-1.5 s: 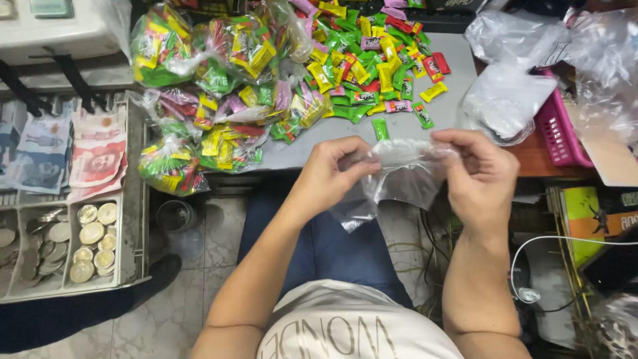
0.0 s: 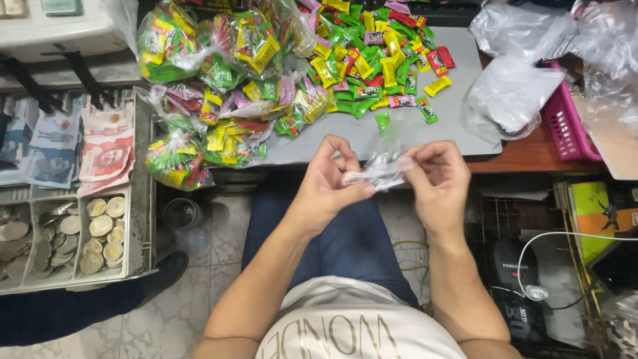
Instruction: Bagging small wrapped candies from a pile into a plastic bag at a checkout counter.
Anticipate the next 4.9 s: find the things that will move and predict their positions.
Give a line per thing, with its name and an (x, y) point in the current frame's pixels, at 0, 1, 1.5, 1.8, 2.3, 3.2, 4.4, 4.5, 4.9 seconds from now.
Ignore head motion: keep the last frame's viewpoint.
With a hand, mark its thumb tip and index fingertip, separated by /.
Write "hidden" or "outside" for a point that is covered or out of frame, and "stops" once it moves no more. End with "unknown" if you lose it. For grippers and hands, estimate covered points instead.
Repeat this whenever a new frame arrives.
clear plastic bag: (381, 170) (360, 148) (378, 150) (366, 145) (385, 59) outside outside outside outside
green wrapped candy: (384, 124) (384, 124) (384, 124) (384, 124) (403, 97) hidden (333, 1) (335, 5) hidden
left hand: (375, 190)/(348, 156) (339, 148)/(351, 153) (375, 177)/(391, 170) (342, 139)/(360, 127) (348, 37)/(393, 39) outside outside outside outside
right hand: (402, 159)/(421, 159) (386, 163)/(402, 150) (377, 199)/(373, 185) (392, 155)/(387, 139) (399, 108)/(412, 104) outside outside outside outside

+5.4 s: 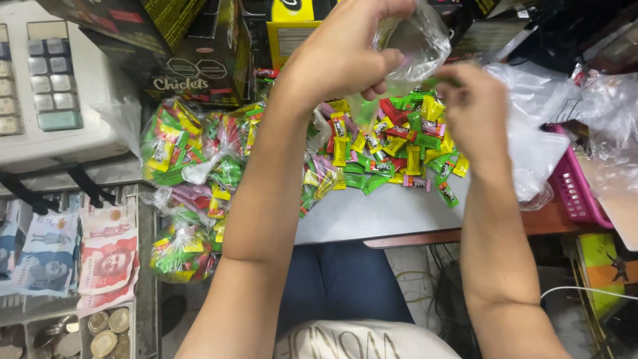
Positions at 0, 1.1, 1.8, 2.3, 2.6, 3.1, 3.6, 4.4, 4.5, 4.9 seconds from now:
clear plastic bag: (407, 55) (380, 52) (375, 70) (380, 57) (379, 59) (390, 77) (392, 68) (391, 77) (391, 74) (385, 69)
pink wrapped candy: hidden hidden (413, 37) (348, 95) (343, 95) (358, 105) (354, 100) hidden hidden hidden
yellow wrapped candy: hidden hidden hidden (385, 95) (383, 94) (435, 33) hidden hidden hidden hidden
left hand: (399, 57)/(411, 6) (372, 32)/(358, 73) (390, 64)/(396, 37) (387, 57)/(384, 33) (383, 57)/(378, 44) (406, 72)/(416, 19) (404, 62)/(408, 26) (404, 70)/(416, 17) (401, 71)/(410, 16) (396, 68)/(396, 33)
right hand: (440, 86)/(430, 77) (377, 104)/(375, 93) (409, 31)/(418, 30) (384, 104)/(383, 87) (396, 89)/(389, 81) outside/(454, 16) (446, 4)/(449, 4) (431, 40)/(433, 25) (439, 43)/(441, 24) (409, 119)/(408, 106)

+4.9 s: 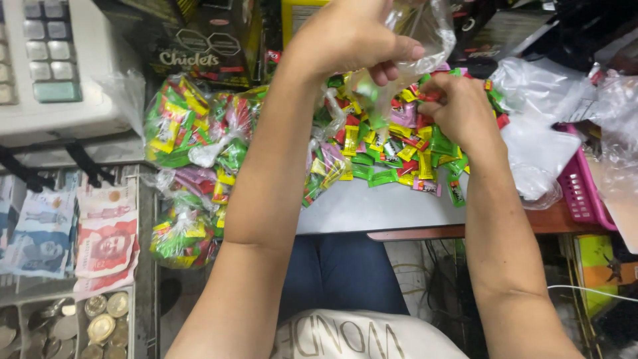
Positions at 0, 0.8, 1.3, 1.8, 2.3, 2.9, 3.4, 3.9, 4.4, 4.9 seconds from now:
clear plastic bag: (407, 55) (403, 50) (390, 46) (397, 48) (396, 47) (394, 49) (395, 53) (390, 47) (391, 51) (384, 44)
left hand: (419, 53)/(422, 16) (414, 49)/(414, 30) (402, 44)/(398, 22) (412, 45)/(401, 33) (408, 45)/(411, 9) (403, 43)/(402, 17) (407, 47)/(410, 8) (399, 42)/(386, 32) (399, 46)/(394, 25) (398, 42)/(386, 30)
right hand: (422, 110)/(423, 97) (417, 84)/(425, 57) (452, 47)/(441, 37) (416, 91)/(418, 55) (482, 34)/(491, 30) (396, 114)/(404, 101) outside (378, 106)/(381, 97) outside/(461, 19) (371, 117)/(378, 93)

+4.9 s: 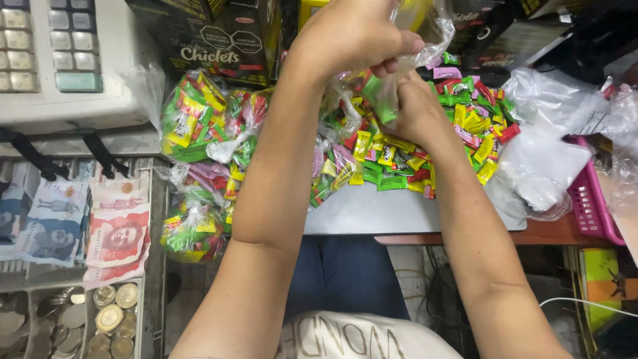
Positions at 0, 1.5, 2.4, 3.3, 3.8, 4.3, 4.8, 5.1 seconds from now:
clear plastic bag: (404, 50) (411, 55) (413, 60) (413, 58) (411, 61) (417, 69) (412, 64) (412, 79)
red wrapped candy: hidden hidden hidden hidden (480, 61) (438, 36) hidden hidden
yellow wrapped candy: hidden hidden hidden hidden hidden hidden (456, 108) (473, 33)
left hand: (418, 49)/(406, 36) (421, 55)/(419, 32) (425, 56)/(428, 29) (425, 54)/(429, 22) (423, 58)/(436, 12) (425, 61)/(427, 34) (422, 61)/(427, 28) (428, 70)/(446, 29)
right hand: (383, 121)/(390, 97) (496, 42)/(501, 34) (482, 54)/(494, 34) (467, 89)/(461, 64) (486, 27)/(500, 12) unknown

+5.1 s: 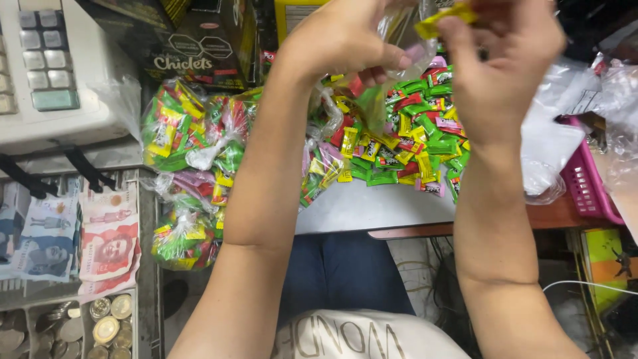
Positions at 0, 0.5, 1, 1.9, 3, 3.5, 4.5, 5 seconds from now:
left hand: (405, 61)/(421, 19) (405, 60)/outside (407, 62)/(429, 1) (406, 58)/outside (402, 55)/outside (400, 54)/(413, 8) (407, 57)/outside (400, 55)/outside
right hand: (447, 16)/outside (446, 123)/(437, 116) (441, 16)/(450, 13) (481, 15)/(496, 9) outside (447, 20)/(452, 5) (440, 13)/outside (458, 39)/(447, 21)

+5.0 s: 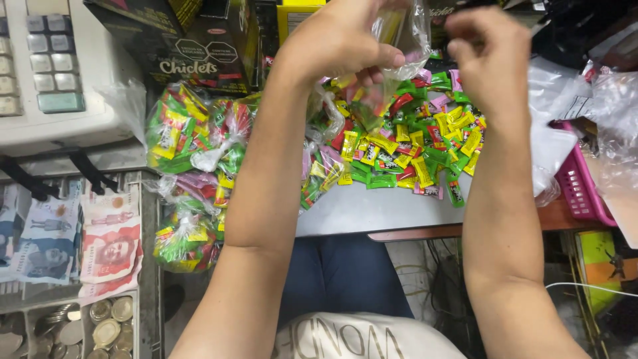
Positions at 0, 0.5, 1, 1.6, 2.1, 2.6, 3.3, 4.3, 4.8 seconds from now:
clear plastic bag: (391, 68) (384, 70) (385, 69) (393, 62) (403, 91) (414, 151) (352, 230) (403, 257) (398, 263)
left hand: (399, 60)/(413, 3) (397, 61)/(413, 6) (400, 60)/(412, 1) (371, 17)/(391, 26) outside/(415, 40) (379, 135)/(442, 175) (374, 245)/(384, 248) (400, 227)/(421, 219) (390, 217)/(407, 210)
right hand: (454, 45)/(443, 28) (422, 88)/(425, 77) (445, 47)/(445, 54) (440, 23)/(444, 13) (442, 30)/(442, 36) (435, 142)/(448, 144) (478, 233)/(451, 240) (413, 205)/(407, 199) (402, 222)/(432, 205)

